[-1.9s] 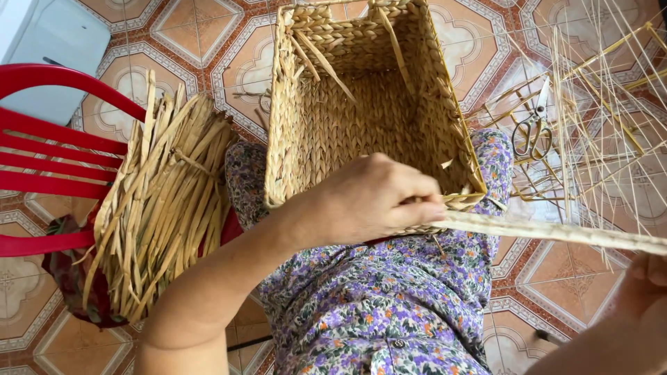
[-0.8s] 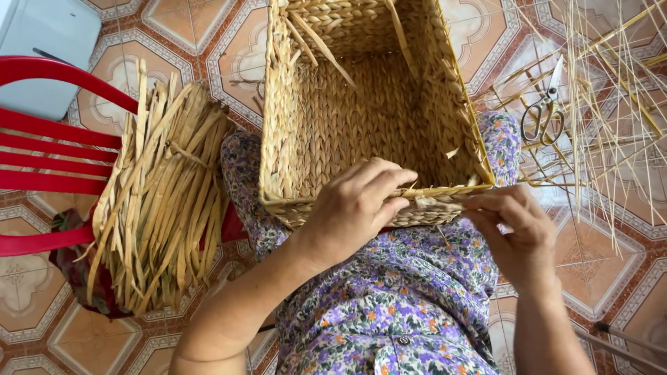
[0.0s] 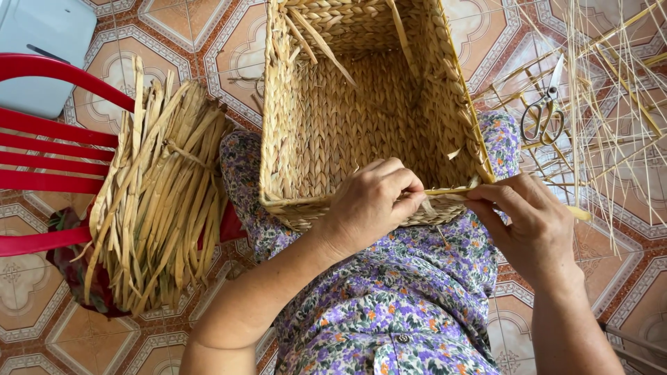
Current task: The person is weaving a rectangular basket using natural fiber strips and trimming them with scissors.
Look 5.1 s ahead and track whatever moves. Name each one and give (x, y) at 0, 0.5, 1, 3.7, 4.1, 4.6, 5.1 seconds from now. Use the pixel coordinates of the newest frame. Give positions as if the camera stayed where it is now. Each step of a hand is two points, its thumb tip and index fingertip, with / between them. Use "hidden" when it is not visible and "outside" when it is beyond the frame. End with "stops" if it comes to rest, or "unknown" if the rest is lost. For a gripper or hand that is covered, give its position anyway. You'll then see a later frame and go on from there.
long dried fiber strip: (495, 196) (462, 192) (467, 186) (528, 78) (488, 37) (479, 38) (506, 51)
left hand: (424, 201)/(412, 195) (422, 196)/(416, 190) (425, 186)/(415, 189) (424, 188)/(413, 190) (426, 185)/(412, 185) (426, 186)/(412, 186) (423, 198)/(410, 188)
right hand: (467, 202)/(478, 190) (431, 197)/(438, 194) (471, 199)/(470, 188) outside/(539, 4) (434, 113)/(433, 124) (430, 121)/(429, 128) (429, 126)/(424, 132)

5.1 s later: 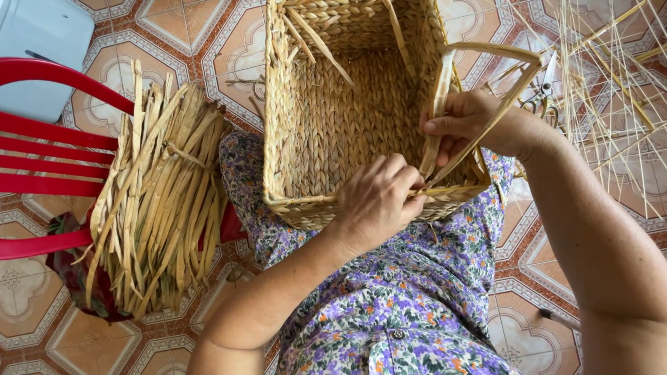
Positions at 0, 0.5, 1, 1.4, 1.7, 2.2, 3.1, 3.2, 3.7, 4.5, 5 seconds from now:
long dried fiber strip: (500, 50) (498, 48) (485, 43) (494, 47) (497, 51) (513, 56) (445, 48) (425, 58) (447, 238) (553, 248) (473, 68)
left hand: (422, 197)/(409, 186) (436, 194)/(417, 187) (425, 186)/(412, 186) (424, 184)/(411, 182) (424, 184)/(411, 181) (425, 186)/(413, 181) (421, 184)/(409, 185) (420, 185)/(410, 186) (416, 187)/(402, 193) (419, 190)/(413, 188) (432, 191)/(415, 197)
right hand: (426, 125)/(422, 132) (423, 135)/(418, 140) (429, 142)/(423, 139) (421, 140)/(419, 139) (420, 143)/(417, 140) (423, 163)/(422, 157) (443, 168)/(426, 143) (456, 160)/(446, 139) (499, 278)/(493, 281) (555, 240)/(544, 231) unknown

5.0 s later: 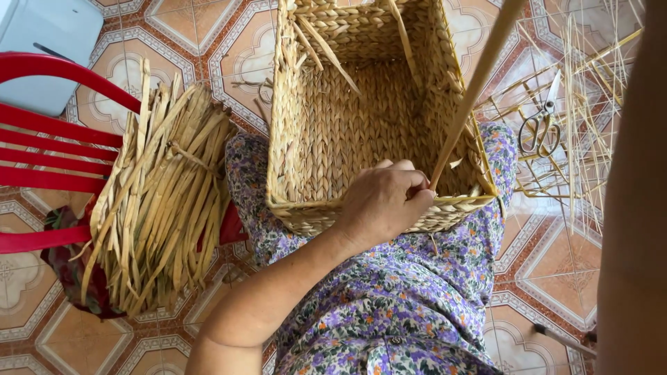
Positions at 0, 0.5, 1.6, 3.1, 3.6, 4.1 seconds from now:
long dried fiber strip: (479, 78) (531, 98) (423, 120) (520, 280) (515, 122) (512, 87)
left hand: (434, 196)/(417, 201) (431, 194)/(420, 198) (432, 203)/(420, 196) (423, 203)/(419, 199) (441, 199)/(432, 197) (430, 191)/(416, 196)

